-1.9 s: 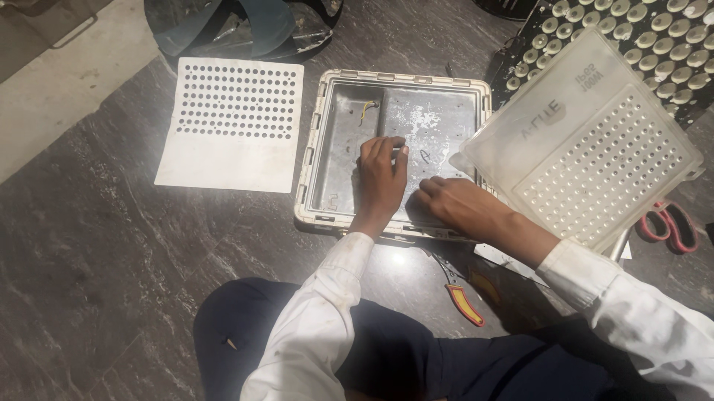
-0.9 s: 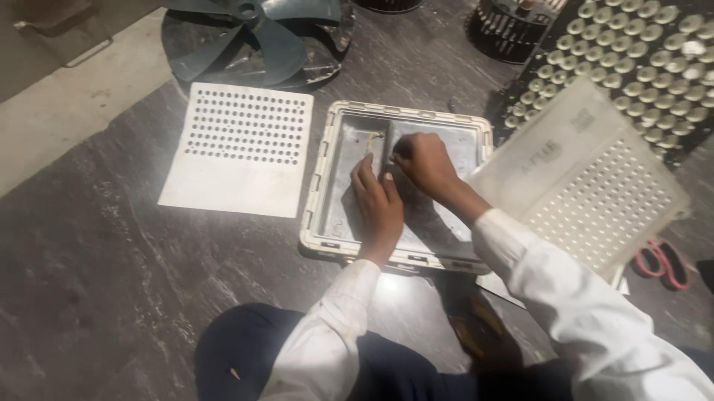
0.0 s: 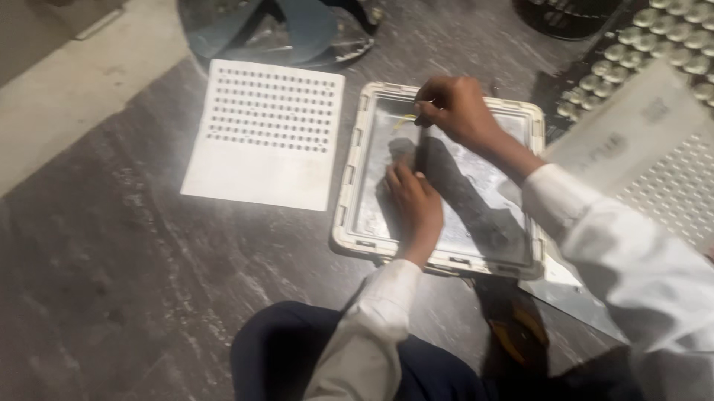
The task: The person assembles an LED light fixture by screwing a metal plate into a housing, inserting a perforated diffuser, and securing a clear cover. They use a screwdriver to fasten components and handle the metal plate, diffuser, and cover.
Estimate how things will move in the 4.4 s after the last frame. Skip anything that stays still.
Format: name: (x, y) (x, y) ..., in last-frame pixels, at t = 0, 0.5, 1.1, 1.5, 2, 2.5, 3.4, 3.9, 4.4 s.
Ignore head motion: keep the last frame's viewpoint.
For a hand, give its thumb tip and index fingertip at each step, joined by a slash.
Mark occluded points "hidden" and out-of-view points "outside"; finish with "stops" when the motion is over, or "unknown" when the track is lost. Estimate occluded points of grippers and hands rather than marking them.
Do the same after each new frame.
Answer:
left hand: (419, 176)/(404, 159) (422, 166)/(412, 149) (421, 167)/(411, 151) (426, 163)/(410, 152) (427, 164)/(411, 152) (423, 170)/(412, 153) (453, 178)/(421, 139) (446, 178)/(422, 143) (439, 175)/(422, 145)
right hand: (421, 105)/(420, 104) (502, 198)/(498, 187) (470, 198)/(463, 189) stops

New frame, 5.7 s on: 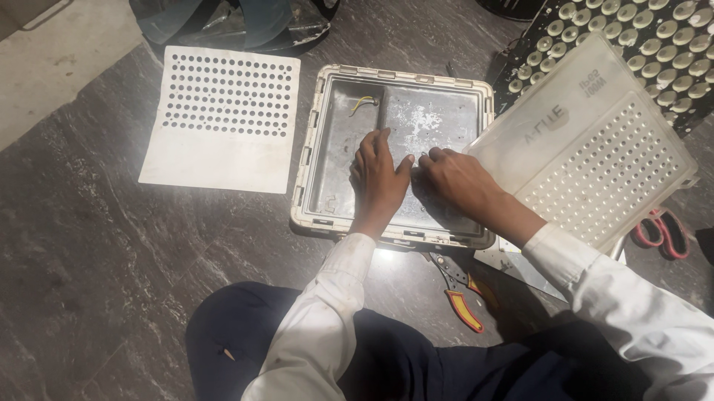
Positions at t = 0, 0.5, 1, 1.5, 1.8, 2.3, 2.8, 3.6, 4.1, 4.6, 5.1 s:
left hand: (411, 160)/(386, 129) (411, 159)/(386, 131) (407, 157)/(384, 131) (405, 157)/(384, 130) (405, 156)/(385, 130) (399, 155)/(382, 132) (396, 154)/(381, 131) (422, 169)/(416, 160) (428, 175)/(428, 167) (417, 169)/(422, 160) (416, 168)/(415, 145)
right hand: (431, 171)/(429, 168) (437, 175)/(432, 169) (436, 175)/(431, 171) (433, 178)/(426, 173) (431, 176)/(432, 169) (429, 173)/(433, 170) (458, 177)/(456, 179) (450, 195)/(453, 199) (450, 167)/(442, 163) (437, 131)/(436, 138) (436, 138)/(428, 136)

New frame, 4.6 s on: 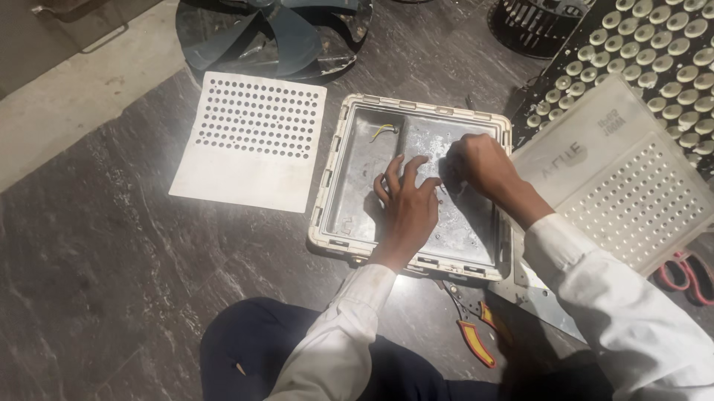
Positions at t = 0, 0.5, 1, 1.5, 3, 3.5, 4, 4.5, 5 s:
left hand: (433, 196)/(439, 188) (433, 195)/(433, 173) (430, 185)/(421, 168) (426, 187)/(412, 164) (427, 189)/(417, 169) stops
right hand: (454, 160)/(453, 166) (454, 167)/(446, 165) (451, 169)/(451, 169) (455, 168)/(449, 162) (452, 165)/(455, 160) (456, 160)/(454, 151) (449, 162)/(460, 162) (446, 163)/(456, 160) (448, 169)/(454, 162)

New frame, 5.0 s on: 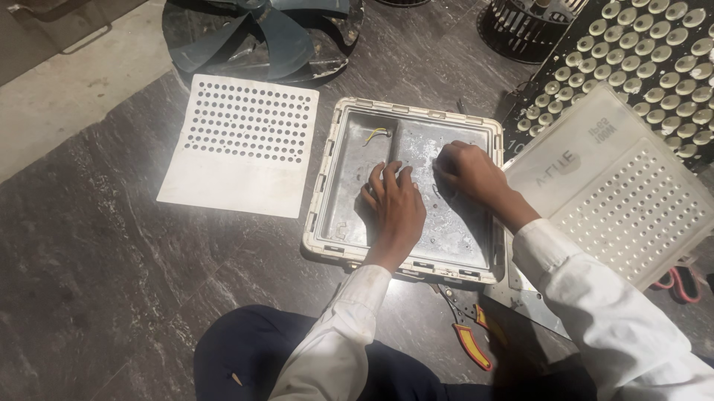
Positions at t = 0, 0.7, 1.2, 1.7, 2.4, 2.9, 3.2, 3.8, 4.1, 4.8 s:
translucent plastic light cover: (600, 199) (600, 199) (600, 199) (600, 199) (600, 199) (600, 199) (600, 199) (659, 147) (615, 155) (440, 168)
left hand: (416, 191)/(407, 171) (417, 191)/(409, 172) (417, 191)/(409, 172) (413, 191)/(406, 172) (415, 192)/(407, 172) (416, 188)/(406, 167) (417, 186)/(408, 165) (428, 186)/(416, 165) (451, 208)/(434, 185) (350, 160)/(358, 151)
right hand: (438, 171)/(444, 165) (437, 168)/(448, 166) (437, 169)/(448, 167) (442, 173)/(444, 164) (442, 170)/(450, 165) (448, 163)/(455, 160) (473, 174)/(484, 179) outside outside (516, 155)/(523, 153)

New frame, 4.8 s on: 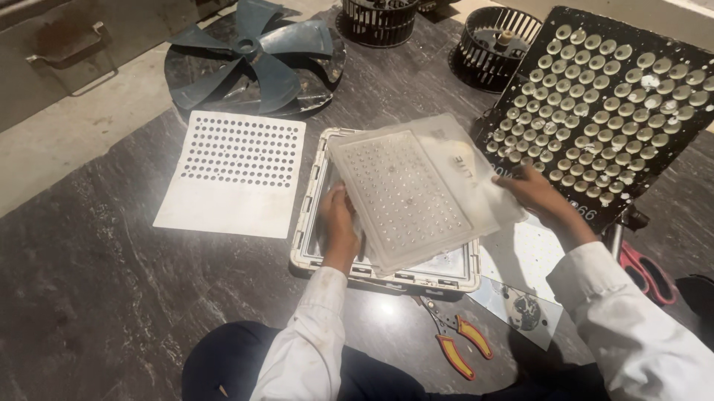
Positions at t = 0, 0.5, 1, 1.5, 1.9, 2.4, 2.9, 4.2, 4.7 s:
translucent plastic light cover: (424, 192) (424, 199) (442, 191) (479, 189) (465, 156) (441, 132) (461, 181) (469, 184) (502, 166)
white perforated diffuser sheet: (233, 173) (233, 173) (233, 173) (233, 173) (233, 173) (233, 173) (233, 173) (305, 125) (389, 162)
left hand: (339, 187)/(347, 178) (344, 195)/(339, 183) (332, 181)/(346, 184) (345, 181)/(362, 175) (377, 193)/(383, 197) (375, 190)/(384, 190) (331, 183)/(355, 173) (276, 158)/(277, 155) (354, 206)/(356, 206)
right hand: (496, 177)/(503, 176) (496, 194)/(501, 205) (517, 163)/(522, 161) (533, 115)/(525, 109) (531, 116)/(585, 79) (536, 124)/(527, 151) (536, 133)/(540, 156) (550, 136)/(548, 169) (591, 123)/(586, 154)

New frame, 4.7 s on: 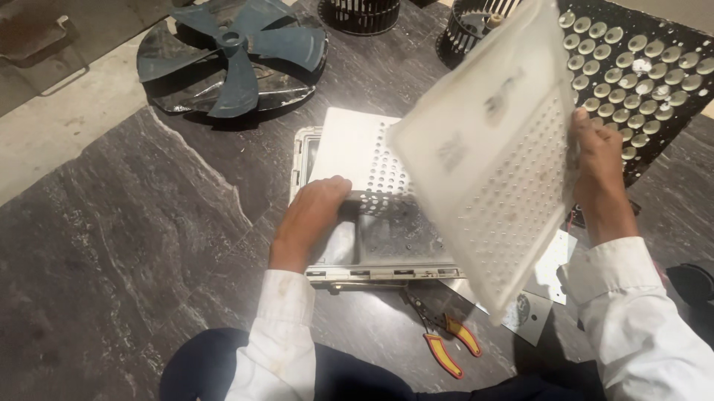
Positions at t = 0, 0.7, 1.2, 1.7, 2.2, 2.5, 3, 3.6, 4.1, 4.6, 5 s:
translucent plastic light cover: (491, 156) (487, 145) (451, 165) (408, 232) (390, 203) (388, 203) (377, 196) (383, 196) (387, 192) (380, 193) (376, 195)
white perforated diffuser sheet: (374, 156) (375, 199) (369, 204) (376, 198) stops
left hand: (341, 201)/(343, 201) (391, 235)/(377, 205) (377, 216)/(366, 192) (332, 178)/(324, 183) (313, 175)/(319, 196) (309, 177)/(311, 187) (298, 179)/(288, 165) (313, 188)/(297, 174) (302, 185)/(303, 178) (291, 190)/(294, 180) (300, 189)/(292, 181)
right hand: (581, 109)/(575, 141) (570, 133)/(554, 151) (538, 127)/(532, 157) (443, 156)/(458, 166) (455, 173)/(485, 169) (455, 181)/(466, 185) (453, 175)/(455, 165) (462, 187)/(465, 168) (461, 192)/(472, 176) (461, 181)/(464, 176) (452, 191)/(463, 176)

